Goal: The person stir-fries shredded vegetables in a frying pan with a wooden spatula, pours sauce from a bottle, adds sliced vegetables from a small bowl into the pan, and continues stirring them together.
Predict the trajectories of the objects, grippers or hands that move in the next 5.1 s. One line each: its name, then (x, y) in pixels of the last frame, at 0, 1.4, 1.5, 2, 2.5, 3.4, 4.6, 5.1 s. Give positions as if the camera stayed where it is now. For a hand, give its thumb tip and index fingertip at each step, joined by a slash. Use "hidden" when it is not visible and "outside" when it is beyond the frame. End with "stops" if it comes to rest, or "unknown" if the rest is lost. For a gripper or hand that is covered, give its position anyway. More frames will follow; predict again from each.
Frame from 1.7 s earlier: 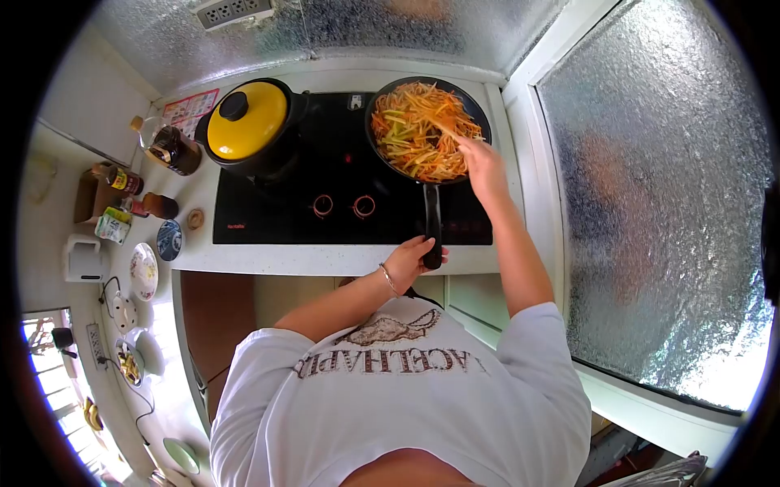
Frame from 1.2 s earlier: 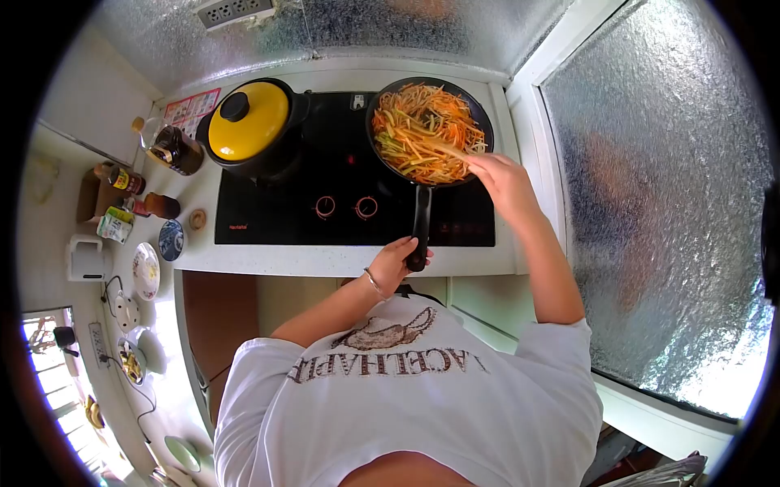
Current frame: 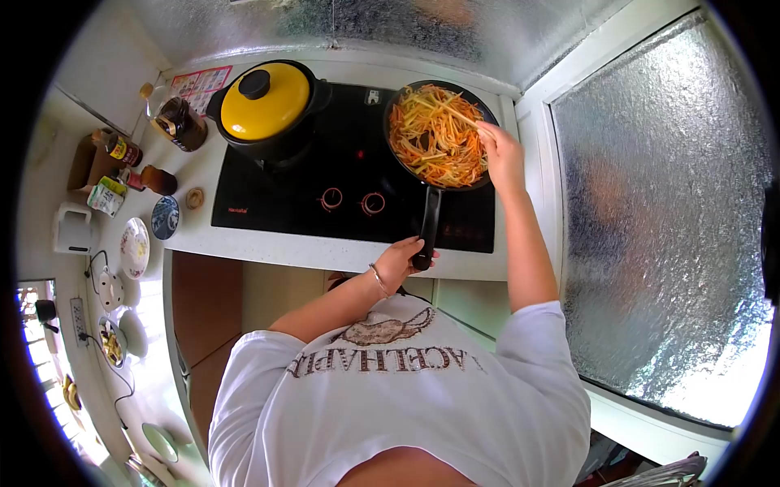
wooden spatula: (461, 117) (477, 108) (466, 113) (452, 140) (461, 157) (487, 178) (482, 133) (460, 165)
right hand: (483, 132)/(482, 124) (490, 122)/(488, 114) (478, 125)/(477, 118) (472, 159)/(469, 149) (483, 179)/(478, 167) (512, 185)/(506, 177) (519, 132)/(511, 132) (481, 180)/(477, 169)

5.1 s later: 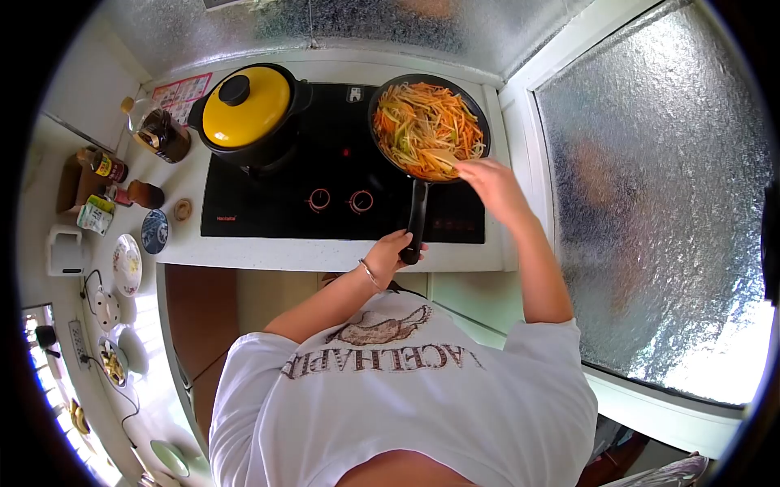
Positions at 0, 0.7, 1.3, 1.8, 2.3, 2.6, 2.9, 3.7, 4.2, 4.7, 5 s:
wooden spatula: (446, 158) (491, 139) (486, 170) (455, 177) (435, 152) (445, 125) (432, 122) (429, 134) (473, 131) (500, 146) (475, 130)
left hand: (411, 234)/(421, 236) (356, 224)/(348, 206) (362, 212)/(362, 191) (368, 212)/(361, 189) (405, 234)/(416, 242) (413, 238)/(420, 242) (418, 240)/(426, 242) stops
right hand: (468, 172)/(464, 162) (521, 170)/(521, 158) (515, 199)/(516, 188) (486, 181)/(483, 175) (461, 149)/(459, 144) (477, 121)/(473, 121) (466, 124)/(463, 123) (445, 152)/(441, 143) (493, 137)/(490, 132) (530, 133)/(526, 138) (509, 129)/(502, 130)

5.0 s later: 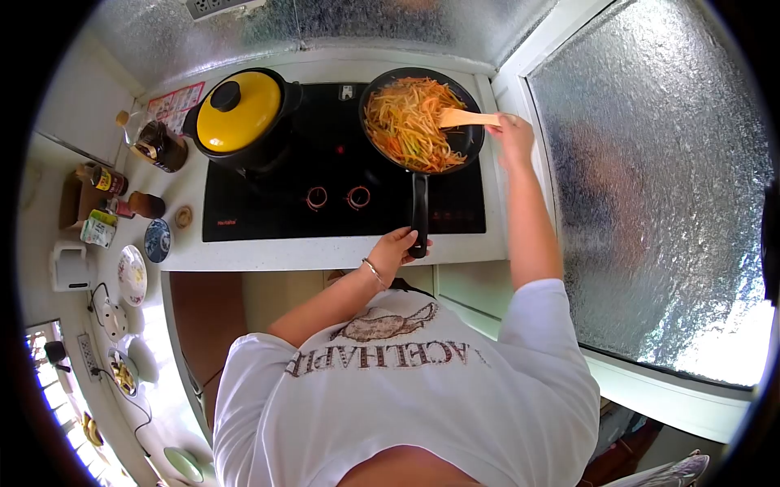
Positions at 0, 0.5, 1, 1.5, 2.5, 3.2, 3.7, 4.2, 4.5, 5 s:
wooden spatula: (467, 118) (428, 110) (433, 129) (435, 132) (442, 138) (423, 137) (428, 116) (417, 99) (435, 103) (446, 86)
right hand: (501, 115)/(494, 116) (461, 120)/(457, 114) (455, 146)/(450, 135) (455, 152)/(451, 142) (468, 145)/(465, 137) (453, 124)/(446, 124) (448, 92)/(450, 97) (452, 91)/(450, 93) (461, 94)/(457, 96) (476, 82)/(471, 82)

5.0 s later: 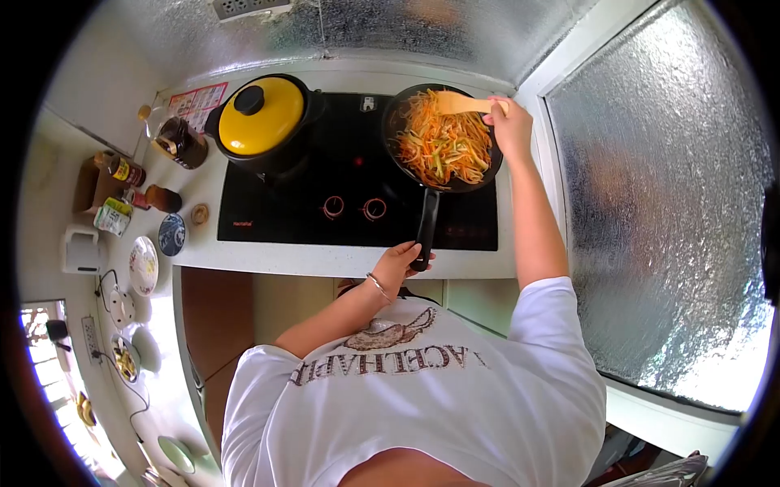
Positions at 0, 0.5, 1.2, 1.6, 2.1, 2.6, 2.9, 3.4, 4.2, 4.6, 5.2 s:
wooden spatula: (466, 105) (452, 133) (463, 132) (476, 141) (475, 159) (464, 121) (462, 159) (441, 151) (449, 173) (440, 126) (460, 150)
left hand: (419, 245)/(429, 246) (420, 244)/(428, 246) (419, 245)/(427, 247) (419, 245)/(428, 248) (423, 243)/(430, 246) (423, 243)/(432, 246) (423, 244)/(431, 246) (423, 246)/(430, 248) (421, 245)/(430, 248) (396, 240)/(406, 235) (262, 412)/outside
right hand: (495, 102)/(491, 101) (474, 145)/(470, 135) (478, 144)/(477, 135) (492, 150)/(491, 143) (499, 169)/(496, 162) (474, 139)/(474, 130) (484, 171)/(481, 162) (463, 158)/(459, 153) (474, 177)/(470, 169) (464, 146)/(460, 135) (481, 169)/(480, 156)

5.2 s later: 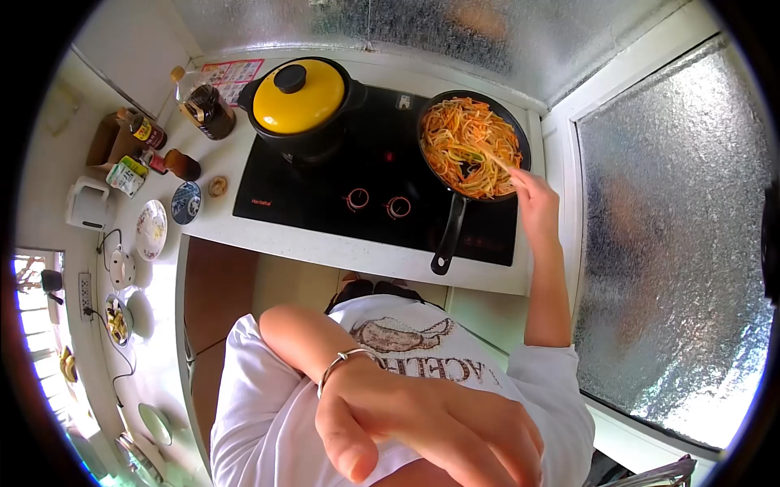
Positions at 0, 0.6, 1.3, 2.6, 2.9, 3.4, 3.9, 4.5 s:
wooden spatula: (497, 162) (490, 169) (506, 171) (487, 169) (464, 151) (483, 132) (499, 113) (506, 117)
left hand: (325, 412)/outside (341, 409)/outside (401, 390)/(496, 479) (442, 261)/(449, 256) (442, 262)/(449, 256) unknown
right hand: (515, 184)/(516, 171) (500, 192)/(498, 182) (531, 188)/(529, 179) (512, 164)/(507, 161) (490, 137)/(487, 135) (519, 130)/(511, 136) (528, 119)/(523, 117) (521, 138)/(519, 130)

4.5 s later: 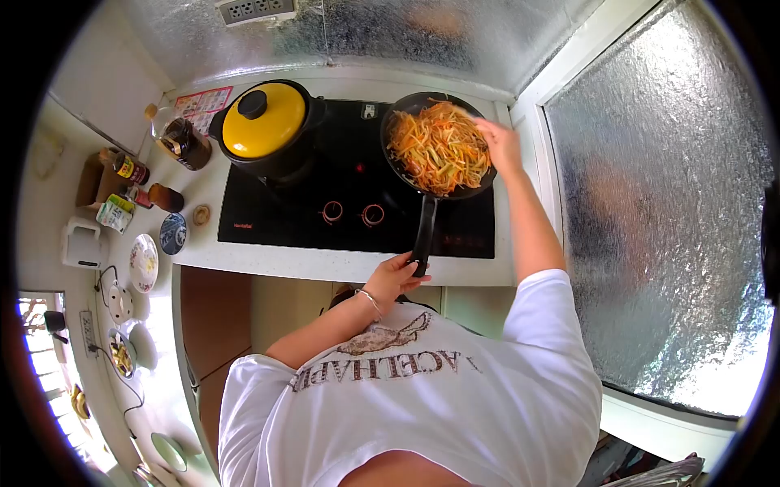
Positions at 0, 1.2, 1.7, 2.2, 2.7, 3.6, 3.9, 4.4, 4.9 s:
wooden spatula: (464, 112) (486, 138) (497, 159) (417, 126) (440, 124) (444, 164) (456, 173) (472, 161) (499, 166)
right hand: (482, 130)/(479, 122) (512, 137)/(510, 134) (529, 144)/(526, 149) (455, 118)/(450, 122) (471, 122)/(468, 127) (467, 146)/(463, 147) (474, 155)/(471, 156) (489, 163)/(487, 159) (525, 173)/(524, 168)

